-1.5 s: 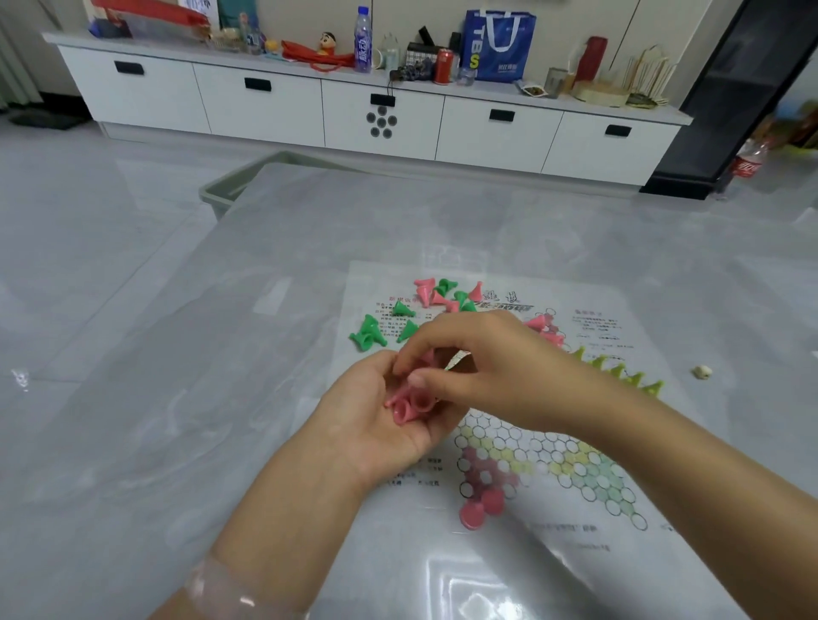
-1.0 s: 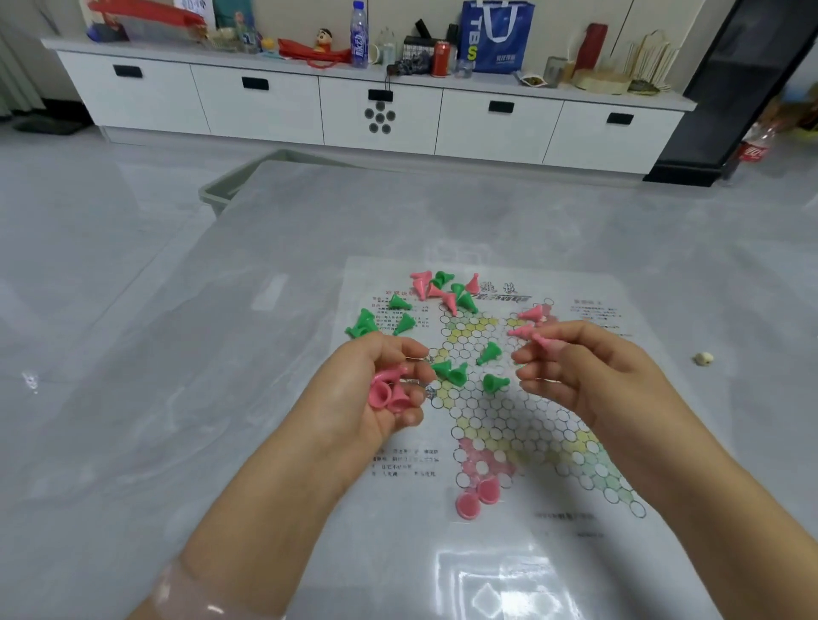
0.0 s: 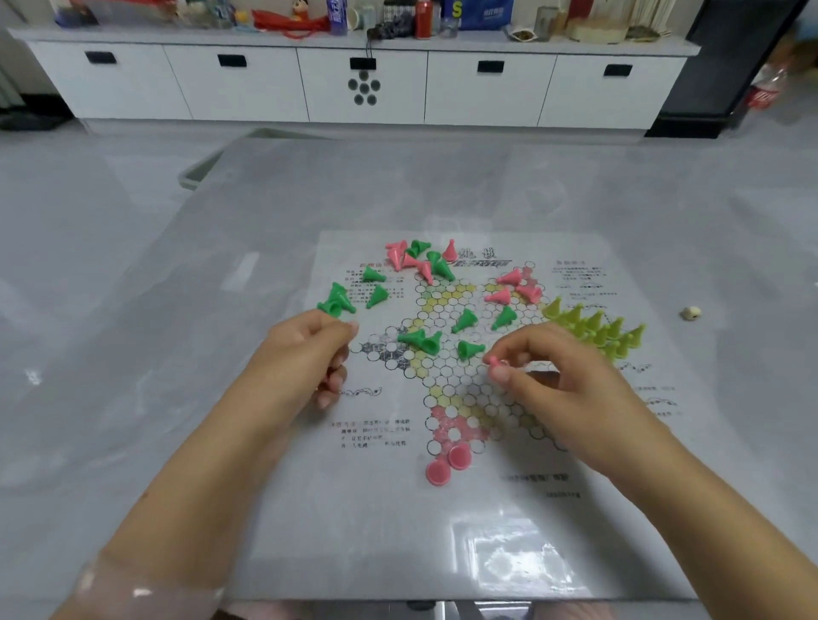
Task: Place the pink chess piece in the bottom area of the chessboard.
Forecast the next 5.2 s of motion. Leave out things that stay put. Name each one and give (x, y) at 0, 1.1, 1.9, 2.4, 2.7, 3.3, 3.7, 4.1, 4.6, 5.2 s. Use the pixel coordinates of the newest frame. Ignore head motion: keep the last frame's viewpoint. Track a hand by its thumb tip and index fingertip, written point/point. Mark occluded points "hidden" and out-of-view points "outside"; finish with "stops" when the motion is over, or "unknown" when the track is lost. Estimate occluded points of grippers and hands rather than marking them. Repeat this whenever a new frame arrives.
pink cone chess piece: (493, 363) (435, 439) (435, 446) stops
pink cone chess piece: hidden hidden hidden (412, 390) (433, 368) (481, 447) stops
bunch of pink cone chess pieces: hidden (339, 374) (340, 372) (396, 409) (382, 396) (354, 383) (350, 381) (353, 377) (368, 373) (398, 366)
left hand: (351, 323)/(343, 340) (362, 331)/(364, 335) (363, 332)/(366, 336) (408, 325)/(432, 375) (403, 384)/(417, 365) (377, 343)/(382, 339) (374, 346)/(381, 340) (372, 350)/(381, 341) (375, 372)/(393, 346) (410, 337)/(428, 366)
right hand: (487, 366)/(484, 366) (431, 423)/(432, 437) (437, 413)/(430, 434) (410, 394)/(396, 377) (435, 367)/(429, 365) (487, 451)/(475, 447) (482, 450)/(471, 445) (484, 450)/(473, 447) (492, 427)/(470, 412) (411, 379)/(406, 356)

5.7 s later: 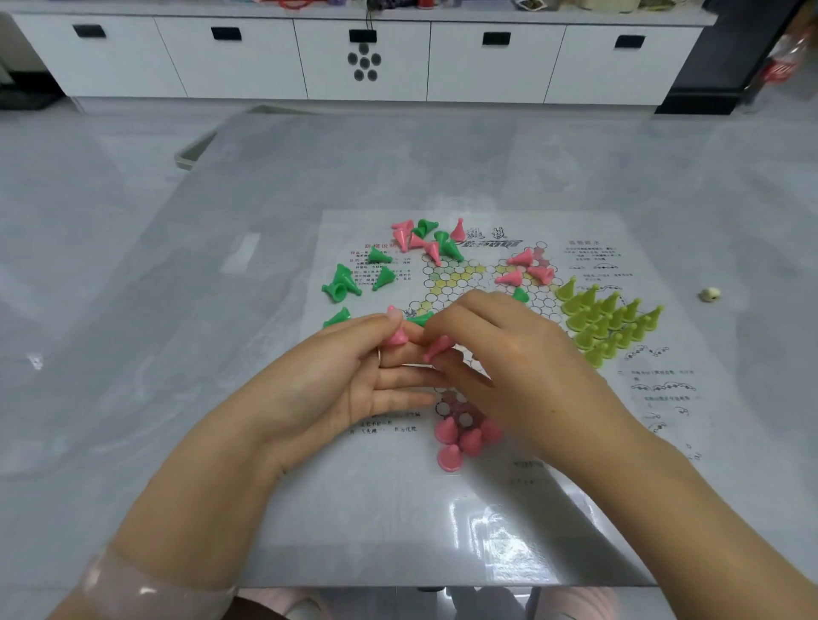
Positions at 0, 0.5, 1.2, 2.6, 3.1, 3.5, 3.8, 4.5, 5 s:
pink cone chess piece: (438, 346) (475, 381) (464, 414) stops
pink cone chess piece: hidden hidden hidden hidden hidden hidden hidden (444, 328) (449, 345)
bunch of pink cone chess pieces: (395, 332) (365, 316) (363, 319) (347, 313) (339, 307) (360, 317) (379, 334) (404, 364) (386, 355)
left hand: (411, 312)/(450, 344) (373, 294)/(399, 320) (372, 293)/(397, 320) (359, 292)/(381, 303) (351, 289)/(375, 297) (378, 285)/(401, 289) (397, 296)/(422, 296) (431, 320)/(434, 348) (405, 309)/(427, 328)
right hand: (430, 350)/(429, 346) (473, 379)/(467, 376) (456, 402)/(457, 416) (502, 269)/(498, 241) (509, 268)/(498, 263) (402, 253)/(396, 242) (364, 313)/(349, 316) (439, 326)/(437, 319) (450, 328)/(450, 341)

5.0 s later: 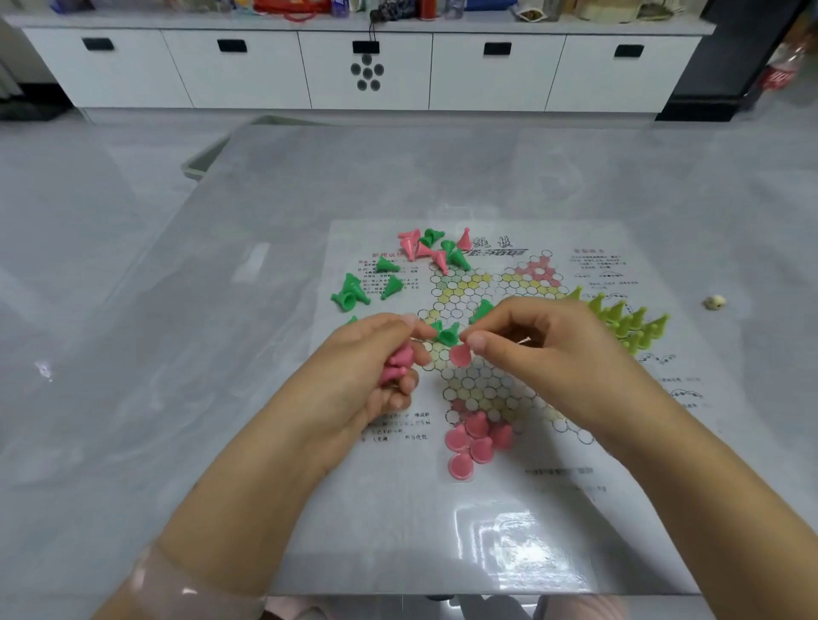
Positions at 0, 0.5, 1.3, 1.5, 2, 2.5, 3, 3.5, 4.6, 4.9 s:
pink cone chess piece: (460, 354) (454, 413) stops
pink cone chess piece: hidden hidden (420, 342) (436, 356) (467, 358) (527, 415) (520, 424) stops
pink cone chess piece: hidden hidden hidden hidden hidden hidden hidden hidden (445, 368) (497, 350)
bunch of pink cone chess pieces: (397, 364) (366, 347) (402, 372) (407, 379) (418, 379) (373, 352) (371, 348) (394, 346) (417, 367) (397, 362)
left hand: (415, 318)/(437, 337) (383, 302)/(404, 317) (420, 343)/(456, 345) (435, 349)/(462, 359) (437, 365)/(476, 333) (395, 335)/(406, 316) (374, 345)/(398, 322) (401, 343)/(420, 320) (451, 377)/(476, 366) (407, 336)/(446, 324)
right hand: (461, 337)/(461, 350) (451, 398)/(455, 414) (453, 333)/(436, 327) (433, 352)/(411, 337) (462, 361)/(456, 359) (527, 420)/(520, 416) (516, 428)/(506, 416) (509, 376)/(496, 363) (447, 346)/(443, 357) (499, 335)/(497, 347)

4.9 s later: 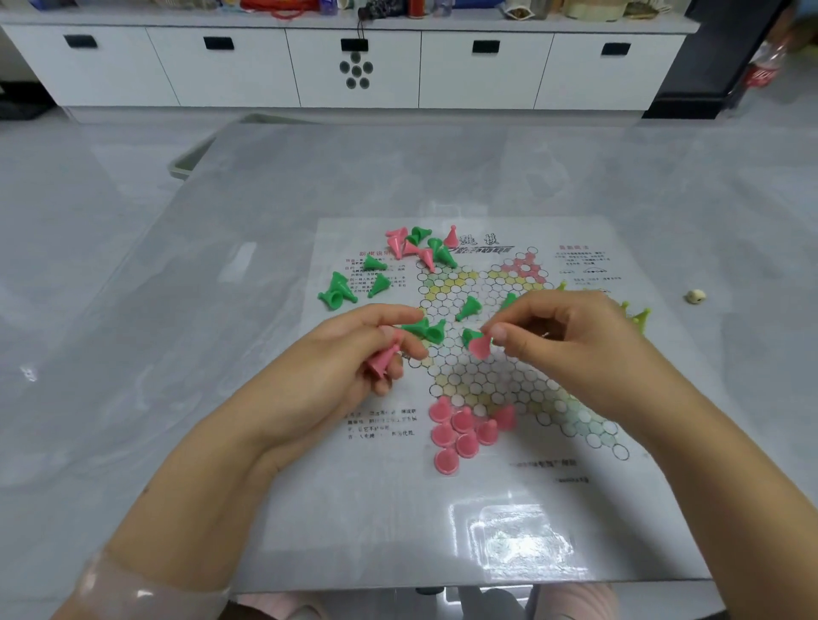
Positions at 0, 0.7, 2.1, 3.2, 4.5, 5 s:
pink cone chess piece: (481, 345) (482, 406) hidden (482, 406) stops
pink cone chess piece: hidden hidden (393, 357) (459, 391) stops
bunch of pink cone chess pieces: (382, 359) (372, 370) (369, 384) hidden hidden hidden
left hand: (392, 333)/(430, 321) (397, 322)/(413, 336) (402, 333)/(387, 358) (349, 354)/(379, 329) (327, 317)/(341, 297) (316, 304)/(327, 283)
right hand: (483, 331)/(480, 343) (480, 394)/(477, 404) (390, 359)/(396, 359) (462, 373)/(459, 389) (446, 251)/(397, 224) (412, 243)/(391, 235)

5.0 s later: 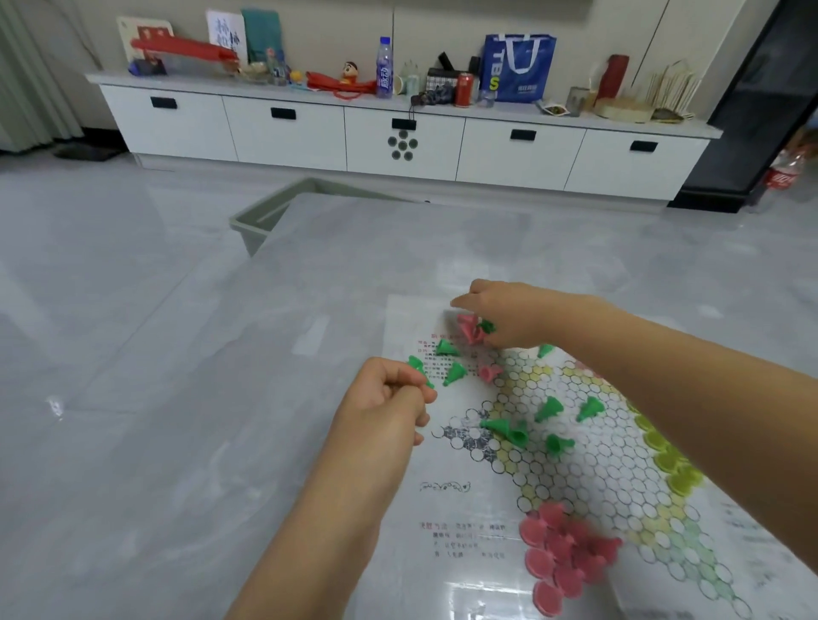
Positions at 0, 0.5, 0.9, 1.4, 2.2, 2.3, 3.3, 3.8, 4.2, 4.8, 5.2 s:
pink cone chess piece: hidden hidden hidden hidden hidden hidden (474, 442) (501, 475) (597, 417) (518, 482) (531, 485)
bunch of pink cone chess pieces: hidden hidden hidden hidden hidden (406, 406) (450, 447) (467, 461) (444, 447) (438, 442) (439, 443)
green cone chess piece: (446, 348) (446, 348) (446, 348) (452, 330) (465, 327) stops
left hand: (412, 400)/(431, 382) (416, 401)/(435, 381) (413, 396)/(433, 379) (408, 397)/(430, 379) (402, 396)/(420, 376) (411, 379)/(428, 367) (462, 402)/(525, 408) (496, 427)/(528, 442) (459, 408)/(484, 421) stops
right hand: (482, 329)/(459, 317) (483, 325)/(480, 316) (472, 302)/(465, 278) (438, 333)/(459, 318) (494, 267)/(486, 254) (471, 256)/(455, 243) (496, 438)/(466, 419) (496, 495)/(481, 468) (589, 415)/(594, 392) (525, 455)/(505, 459) (523, 462)/(532, 484)

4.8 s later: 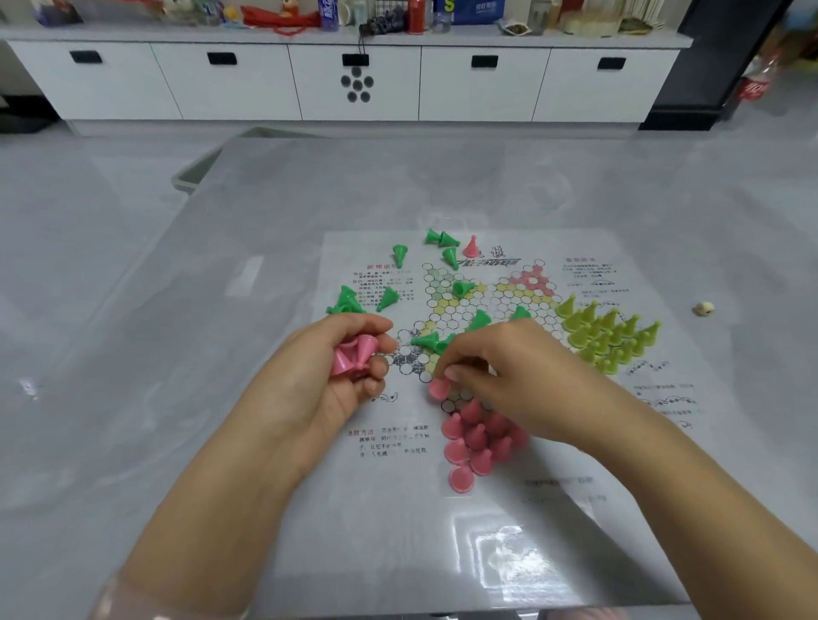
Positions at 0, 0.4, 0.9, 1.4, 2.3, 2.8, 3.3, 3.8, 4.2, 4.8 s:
pink cone chess piece: (440, 387) (449, 387) (448, 403) stops
pink cone chess piece: hidden hidden hidden hidden (426, 358) (517, 334) (541, 418) (538, 420) (539, 422) hidden
pink cone chess piece: hidden hidden hidden hidden hidden hidden hidden (353, 328) (388, 330) (435, 383)
bunch of pink cone chess pieces: (354, 355) (354, 356) (353, 355) (353, 355) (402, 368) (357, 354) (340, 353) (340, 355) (367, 362) (405, 405)
left hand: (371, 322)/(394, 329) (371, 322)/(394, 328) (372, 321)/(392, 328) (370, 323)/(392, 326) (408, 350)/(463, 333) (378, 320)/(399, 316) (371, 319)/(379, 322) (363, 324)/(391, 318) (395, 327)/(404, 335) (442, 341)/(420, 392)
right hand: (441, 361)/(425, 367) (440, 367)/(442, 383) (439, 381)/(438, 397) (443, 381)/(435, 394) (436, 371)/(413, 345) (505, 334)/(508, 331) (542, 419)/(536, 416) (537, 421)/(530, 419) (543, 406)/(530, 393) (424, 394)/(430, 382)

